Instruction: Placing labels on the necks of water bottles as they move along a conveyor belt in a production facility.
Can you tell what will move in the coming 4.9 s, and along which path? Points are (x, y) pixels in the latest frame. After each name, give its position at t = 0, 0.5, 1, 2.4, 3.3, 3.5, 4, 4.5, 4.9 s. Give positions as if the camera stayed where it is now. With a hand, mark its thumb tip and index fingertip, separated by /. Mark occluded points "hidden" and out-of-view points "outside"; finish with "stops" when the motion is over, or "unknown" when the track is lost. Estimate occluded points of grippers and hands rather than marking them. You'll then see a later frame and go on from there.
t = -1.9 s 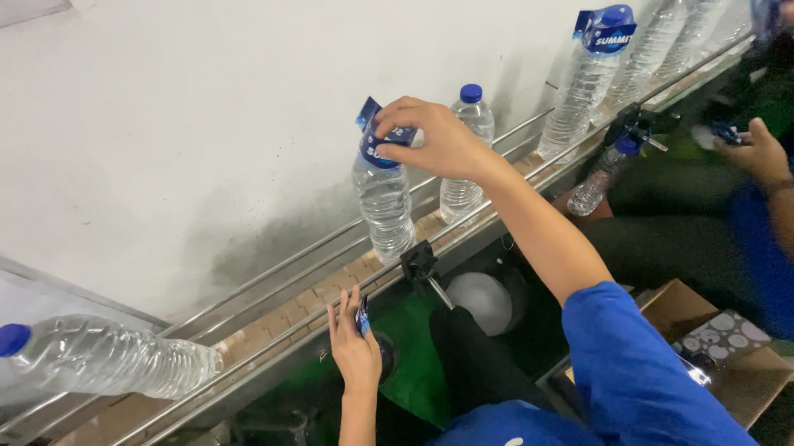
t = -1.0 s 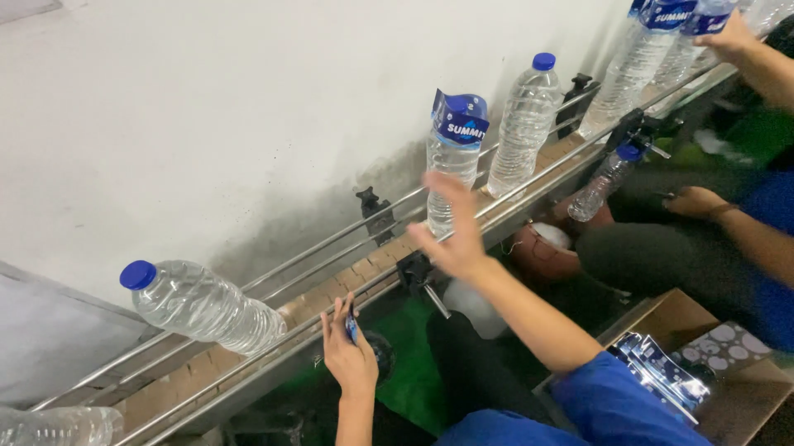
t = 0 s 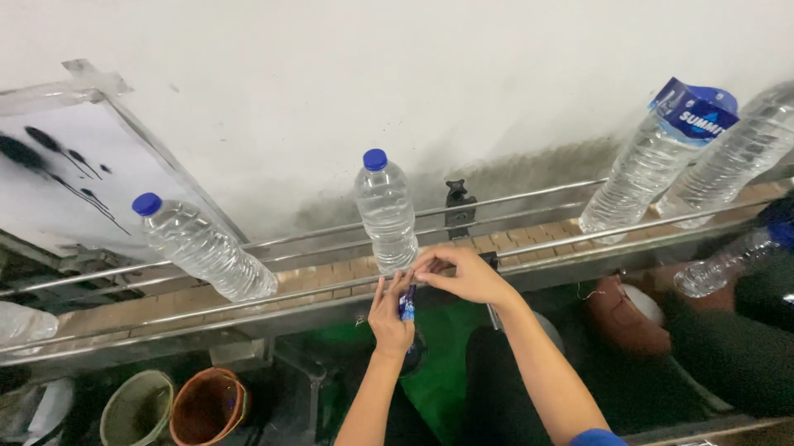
stack of blue sleeve labels: (406, 304) (405, 314) (405, 309) (436, 264) (430, 263) (430, 266) (432, 270) (412, 267) (428, 332)
blue Summit sleeve label: hidden hidden hidden (512, 247) (574, 136) (594, 144) (626, 169) (708, 136) (708, 136)
left hand: (402, 294)/(412, 283) (402, 305)/(411, 284) (406, 303)/(410, 281) (448, 253)/(462, 258) (444, 268)/(438, 267) (444, 265)/(437, 267) (444, 267)/(437, 271) (425, 276)/(425, 267) (445, 323)/(447, 321)
right hand: (416, 281)/(409, 270) (427, 281)/(418, 272) (428, 274)/(419, 264) (483, 257)/(490, 255) (544, 169)/(602, 86) (545, 165)/(619, 99) (578, 189)/(660, 132) (455, 267)/(452, 249) (452, 268)/(450, 258)

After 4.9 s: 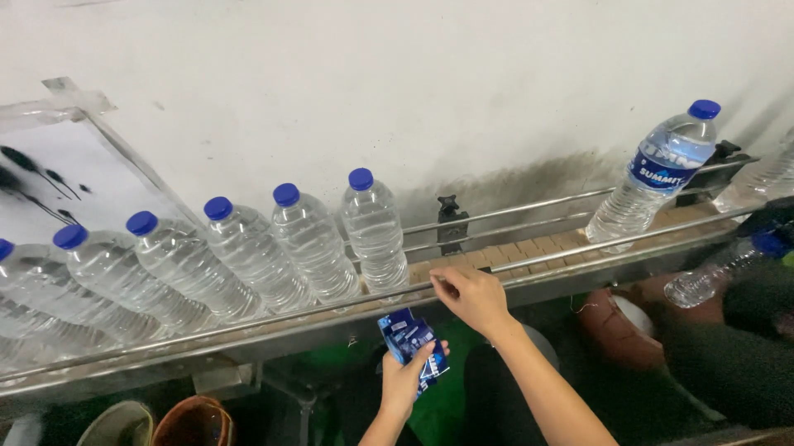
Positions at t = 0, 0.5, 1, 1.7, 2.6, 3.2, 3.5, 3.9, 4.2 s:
stack of blue sleeve labels: (414, 348) (405, 375) (418, 381) (447, 391) (508, 288) (498, 287) (509, 287) (509, 301) (506, 302)
blue Summit sleeve label: hidden hidden (419, 343) (446, 159) (598, 132) stops
blue Summit sleeve label: hidden hidden hidden hidden hidden (523, 178) (510, 148) (560, 144) (560, 144)
left hand: (431, 339)/(433, 337) (408, 360)/(419, 360) (427, 366)/(442, 370) (457, 391)/(471, 388) (538, 292)/(533, 291) (502, 266)/(524, 287) (519, 290)/(531, 289) (523, 295)/(533, 298) (508, 282)/(536, 304)
right hand: (435, 284)/(434, 274) (426, 370)/(426, 363) (439, 362)/(431, 357) (454, 176)/(453, 152) (523, 271)/(555, 222) (528, 218)/(539, 203) (509, 154)/(516, 126) (527, 304)/(542, 258) (533, 269)/(529, 258)

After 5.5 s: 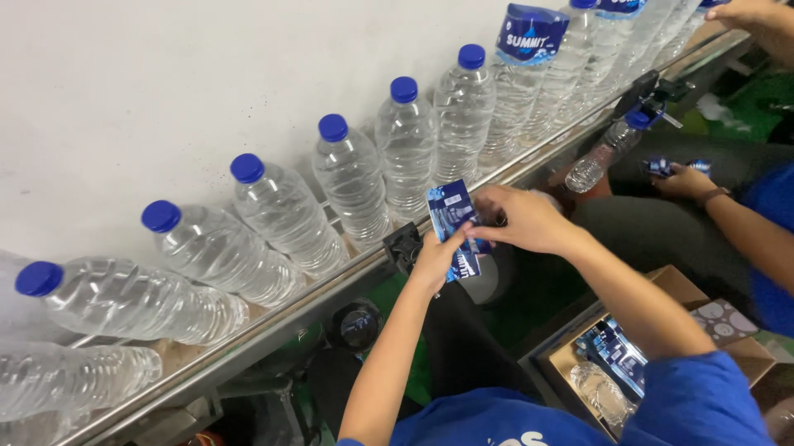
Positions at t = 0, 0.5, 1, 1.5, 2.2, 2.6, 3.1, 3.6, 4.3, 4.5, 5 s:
blue Summit sleeve label: hidden (468, 79) (578, 6) outside outside outside outside outside outside hidden hidden
blue Summit sleeve label: hidden hidden hidden (473, 200) (492, 48) outside stops
blue Summit sleeve label: hidden hidden hidden hidden hidden (465, 205) (464, 50) (543, 2) stops
blue Summit sleeve label: hidden hidden hidden hidden hidden hidden hidden (472, 210) (388, 80) (407, 89) (460, 100)
left hand: (472, 221)/(474, 228) (460, 226)/(475, 221) (474, 226)/(483, 224) (457, 215)/(476, 223) (470, 227)/(475, 221) (453, 207)/(463, 211) (460, 218)/(469, 208) (486, 220)/(470, 210) (453, 208)/(467, 204) (458, 220)/(468, 210) (467, 238)/(476, 220)
right hand: (466, 233)/(476, 201) (470, 77)/(473, 56) unknown

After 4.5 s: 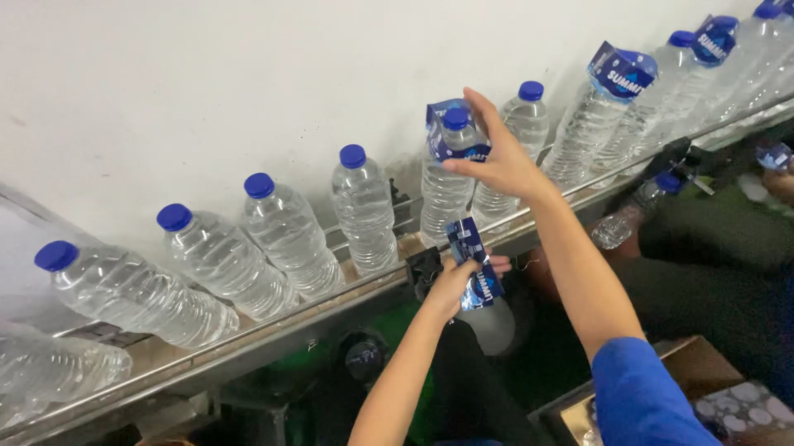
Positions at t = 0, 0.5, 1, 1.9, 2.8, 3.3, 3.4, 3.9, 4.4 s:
stack of blue sleeve labels: (474, 263) (484, 277) (435, 342) (452, 378) (439, 370) (408, 359) (428, 362) (427, 370) (436, 373)
blue Summit sleeve label: (457, 134) (502, 147) (685, 68) stops
blue Summit sleeve label: hidden hidden (431, 335) (475, 112) (541, 132) outside stops
blue Summit sleeve label: hidden hidden hidden hidden hidden (426, 334) (440, 288) (535, 101) (576, 121)
left hand: (485, 260)/(497, 251) (493, 278)/(504, 262) (443, 329)/(450, 328) (463, 374)/(473, 384) (452, 365)/(458, 362) (410, 339)/(434, 337) (428, 345)/(450, 347) (437, 358)/(443, 353) (451, 373)/(436, 354)
right hand: (444, 161)/(468, 84) (477, 173)/(505, 121) (450, 337)/(445, 291) (473, 120)/(479, 109) (518, 163)/(583, 98) (441, 335)/(437, 328) (462, 299)/(461, 293) (517, 118)/(558, 57) (548, 140)/(614, 97)

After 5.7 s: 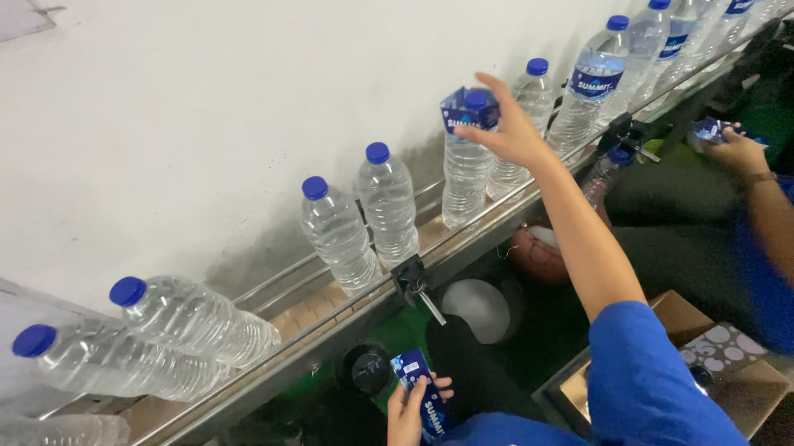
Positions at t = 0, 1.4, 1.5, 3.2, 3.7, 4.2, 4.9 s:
stack of blue sleeve labels: (421, 393) (424, 384) (428, 374) hidden hidden hidden hidden
blue Summit sleeve label: (470, 111) (566, 96) (566, 96) hidden hidden hidden hidden
left hand: (424, 374)/(435, 376) (415, 366)/(422, 355) (416, 359)/(423, 346) (376, 352)/(362, 405) (382, 365)/(294, 372) (451, 382)/(389, 356) (458, 388)/(410, 354)
right hand: (457, 129)/(477, 78) (519, 160)/(578, 99) (447, 311)/(437, 289) (643, 283)/(648, 260) (642, 387)/(608, 366) (629, 377)/(608, 361) (631, 359)/(630, 360)

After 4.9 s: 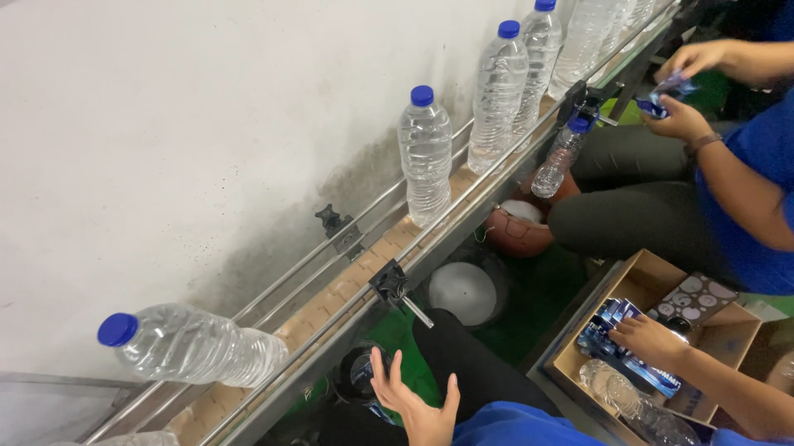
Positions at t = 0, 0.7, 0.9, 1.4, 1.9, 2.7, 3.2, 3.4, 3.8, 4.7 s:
stack of blue sleeve labels: (620, 337) (469, 403) (431, 418) (394, 423) (410, 411) (419, 409) (419, 401) (404, 398) (382, 397) (410, 405)
blue Summit sleeve label: hidden hidden hidden hidden (359, 322) (408, 151) (443, 134) stops
blue Summit sleeve label: hidden hidden hidden hidden hidden hidden hidden hidden (393, 372) (407, 132)
left hand: (450, 375)/(398, 352) (481, 397)/(466, 366) (440, 398)/(438, 386) (415, 393)/(404, 389) (405, 376)/(420, 376) (419, 389)/(417, 374) (435, 380)/(429, 376) (409, 374)/(419, 369) (379, 375)/(382, 368) (420, 381)/(426, 379)
right hand: (608, 314)/(607, 315) (483, 390)/(478, 386) (441, 407)/(431, 401) (422, 428)/(399, 385) (419, 292)/(420, 282) (414, 156)/(446, 62) (448, 148)/(473, 74) (441, 219)/(469, 156) (406, 379)/(404, 376) (396, 153)/(418, 94)

